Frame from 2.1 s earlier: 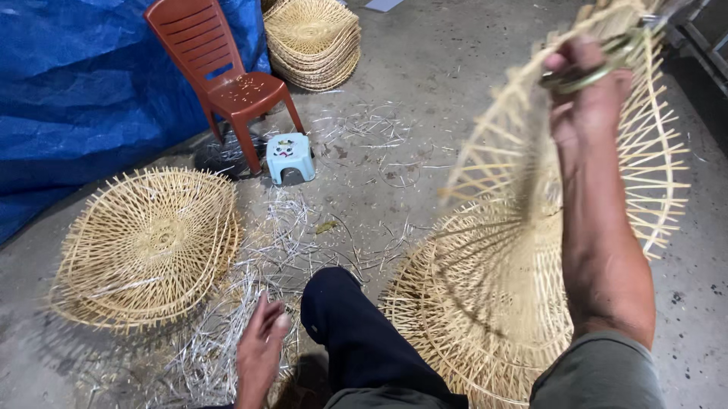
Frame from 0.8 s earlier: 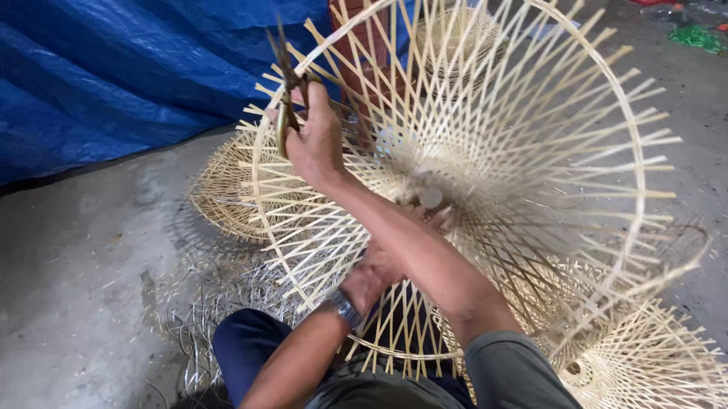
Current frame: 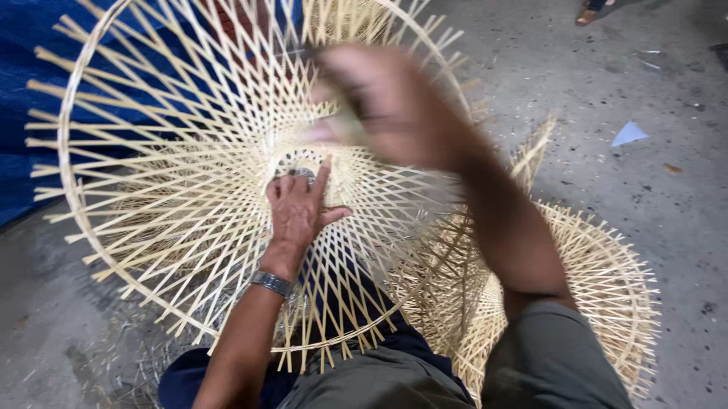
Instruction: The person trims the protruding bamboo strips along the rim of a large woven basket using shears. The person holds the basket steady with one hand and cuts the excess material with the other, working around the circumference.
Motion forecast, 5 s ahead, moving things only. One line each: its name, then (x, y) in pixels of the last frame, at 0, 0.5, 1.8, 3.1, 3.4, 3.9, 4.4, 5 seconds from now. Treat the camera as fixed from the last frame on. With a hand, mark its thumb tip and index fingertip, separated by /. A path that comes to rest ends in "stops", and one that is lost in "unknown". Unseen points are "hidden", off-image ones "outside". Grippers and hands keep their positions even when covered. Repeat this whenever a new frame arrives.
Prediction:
large woven bamboo basket: (293, 170) (295, 166) (131, 165) (40, 193) (33, 199) (59, 209) (62, 208) (58, 212)
brass-handled shears: (336, 102) (535, 168) (523, 187) (397, 178) (371, 188) (358, 189) (363, 188) (353, 182)
large woven bamboo basket: (466, 267) (470, 265) (491, 235) stops
left hand: (351, 212)/(331, 158) (346, 217)/(328, 166) (225, 187)/(173, 144) (187, 181)/(67, 144) (173, 180)/(53, 146) (191, 193)/(84, 162) (191, 193)/(89, 164) (186, 188)/(80, 165)
right hand: (305, 128)/(324, 102) (510, 172)/(524, 179) (519, 189)/(507, 193) (390, 183)/(383, 184) (364, 193)/(360, 192) (349, 190)/(349, 197) (352, 192)/(350, 195) (344, 185)/(344, 194)

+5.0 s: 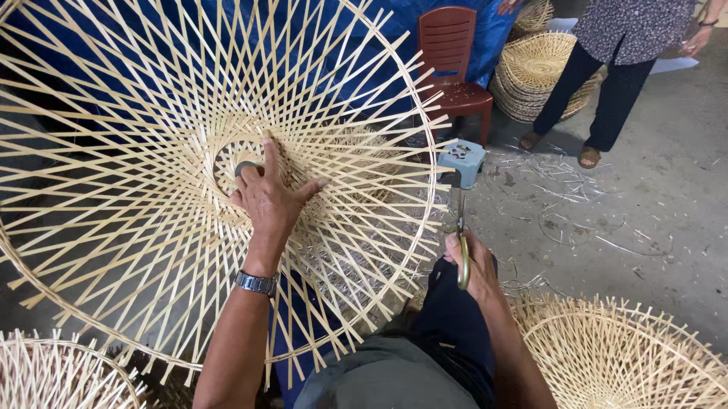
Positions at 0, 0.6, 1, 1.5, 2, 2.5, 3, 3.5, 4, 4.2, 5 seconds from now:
large woven bamboo basket: (242, 167) (244, 174) (244, 177) (244, 181) (239, 179) (241, 183) (244, 180) (249, 180) (243, 173) (244, 174) (249, 176)
brass-handled shears: (462, 239) (457, 218) (456, 214) (453, 216) (454, 217) (450, 211) (450, 218) (451, 227) (453, 233) (452, 226) (452, 217)
left hand: (325, 184)/(269, 140) (326, 190)/(270, 149) (325, 192)/(270, 151) (321, 194)/(270, 153) (320, 197)/(269, 152) (319, 199)/(271, 155) (322, 201)/(275, 155) (327, 206)/(281, 155) (324, 202)/(277, 150) (324, 205)/(279, 153) (326, 208)/(284, 155)
right hand: (452, 238)/(447, 244) (446, 219)/(447, 224) (443, 212)/(445, 219) (438, 218)/(444, 232) (444, 220)/(445, 226) (435, 210)/(441, 220) (436, 220)/(442, 232) (438, 227)/(439, 239) (439, 237)/(442, 236) (440, 228)/(444, 230) (438, 219)/(443, 232)

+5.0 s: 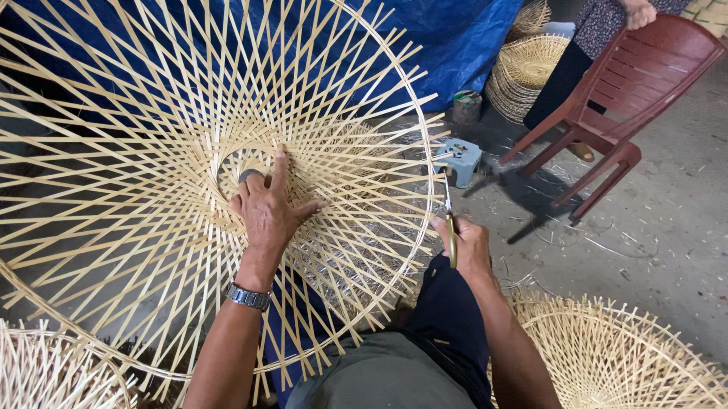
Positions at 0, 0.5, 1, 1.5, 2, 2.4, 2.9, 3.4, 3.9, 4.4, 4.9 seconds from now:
large woven bamboo basket: (247, 174) (245, 173) (246, 172) (239, 174) (236, 166) (239, 165) (239, 164) (234, 164) (249, 164) (255, 170) (251, 170)
brass-handled shears: (449, 219) (460, 221) (454, 206) (459, 215) (466, 224) (463, 217) (462, 211) (473, 226) (498, 171) (492, 170) (495, 185)
left hand: (324, 208)/(283, 153) (321, 206)/(282, 153) (322, 209)/(285, 152) (315, 208)/(276, 151) (315, 205)/(278, 146) (317, 207)/(283, 147) (317, 206)/(282, 146) (313, 202)/(277, 144) (322, 216)/(294, 152) (324, 222)/(298, 161) (323, 218)/(296, 160)
right hand: (435, 221)/(440, 234) (440, 231)/(465, 236) (438, 224)/(471, 214) (445, 225)/(452, 233) (467, 229)/(462, 244) (468, 222)/(457, 240) (469, 212)/(455, 234) (460, 234)/(459, 233) (486, 183)/(477, 179) (478, 187)/(460, 177) (478, 198)/(475, 184)

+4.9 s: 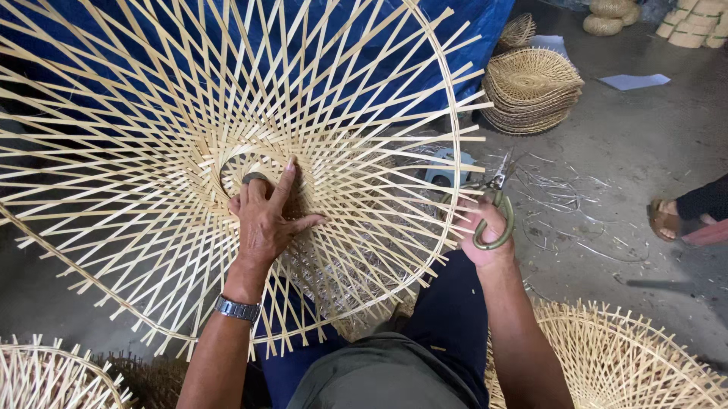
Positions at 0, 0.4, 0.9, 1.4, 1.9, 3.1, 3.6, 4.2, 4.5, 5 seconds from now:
large woven bamboo basket: (250, 177) (246, 173) (250, 173) (234, 164) (238, 164) (223, 191) (229, 191) stops
brass-handled shears: (495, 193) (510, 203) (510, 182) (472, 251) (464, 254) (434, 228) (435, 221) (435, 227) (442, 227) (438, 212)
left hand: (322, 226)/(296, 168) (320, 220)/(288, 160) (321, 226)/(293, 163) (304, 218)/(275, 154) (305, 217)/(279, 156) (305, 220)/(263, 169) (307, 221)/(268, 169) stops
right hand: (478, 206)/(474, 193) (476, 215)/(475, 199) (486, 194)/(476, 187) (494, 262)/(455, 273) (481, 256)/(458, 281) (421, 226)/(432, 233) (421, 220)/(435, 232) (421, 229)/(428, 244) (428, 226)/(436, 236) (424, 212)/(434, 225)

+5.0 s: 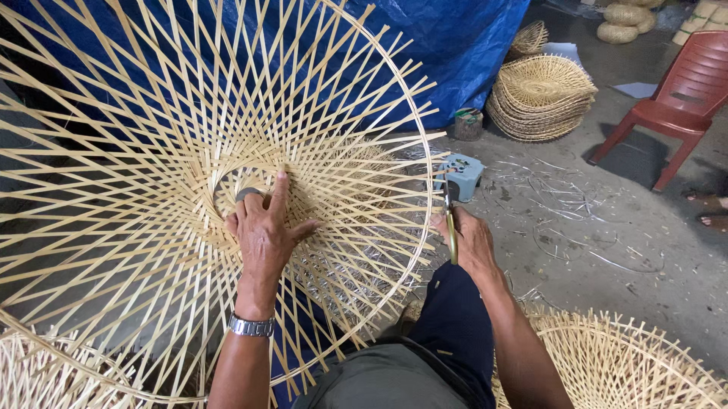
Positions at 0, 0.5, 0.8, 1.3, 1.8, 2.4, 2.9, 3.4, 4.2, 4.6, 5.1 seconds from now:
large woven bamboo basket: (243, 193) (238, 188) (239, 180) (243, 181) (243, 184) (244, 201) (250, 209) (254, 208) (250, 200) stops
brass-handled shears: (449, 216) (459, 223) (456, 215) (454, 209) (457, 232) (445, 246) (451, 233) (450, 236) (458, 221) (459, 218) (463, 222)
left hand: (318, 227)/(285, 173) (313, 221)/(281, 168) (313, 219)/(282, 163) (316, 222)/(288, 166) (310, 227)/(289, 171) (315, 235)/(289, 183) (321, 240)/(293, 192) (322, 241)/(297, 192) (317, 235)/(296, 186) (319, 236)/(297, 187) (314, 241)/(301, 190)
right hand: (435, 216)/(444, 229) (444, 222)/(449, 237) (444, 216)/(451, 226) (439, 210)/(446, 222) (438, 234)/(434, 236) (435, 244)/(439, 248) (440, 228)/(440, 241) (437, 235)/(437, 250) (448, 219)/(449, 230) (445, 215)/(448, 230) (454, 222)/(453, 234)

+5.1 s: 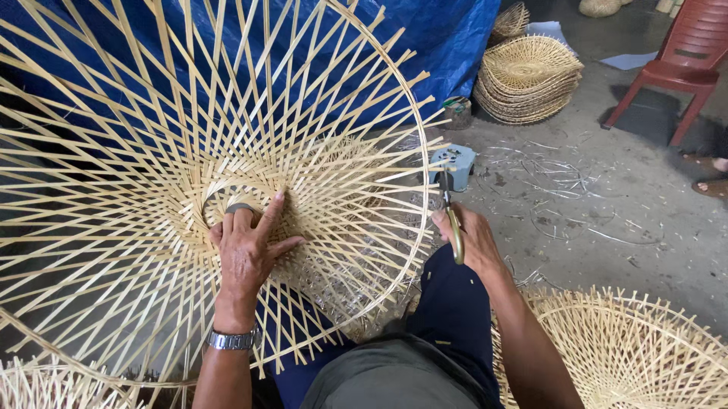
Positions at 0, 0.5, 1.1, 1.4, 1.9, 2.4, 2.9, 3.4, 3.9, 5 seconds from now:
left hand: (302, 244)/(283, 195) (306, 248)/(287, 200) (317, 233)/(269, 187) (318, 234)/(274, 186) (318, 233)/(276, 185) (301, 231)/(259, 177) (301, 242)/(263, 184) (296, 244)/(260, 187) (298, 251)/(267, 191) (300, 254)/(276, 194)
right hand: (440, 214)/(442, 226) (434, 208)/(437, 223) (454, 220)/(452, 232) (446, 204)/(447, 218) (443, 201)/(446, 220) (447, 214)/(450, 231) (432, 205)/(436, 222) (438, 218)/(442, 230) (436, 207)/(441, 221) (446, 210)/(448, 222)

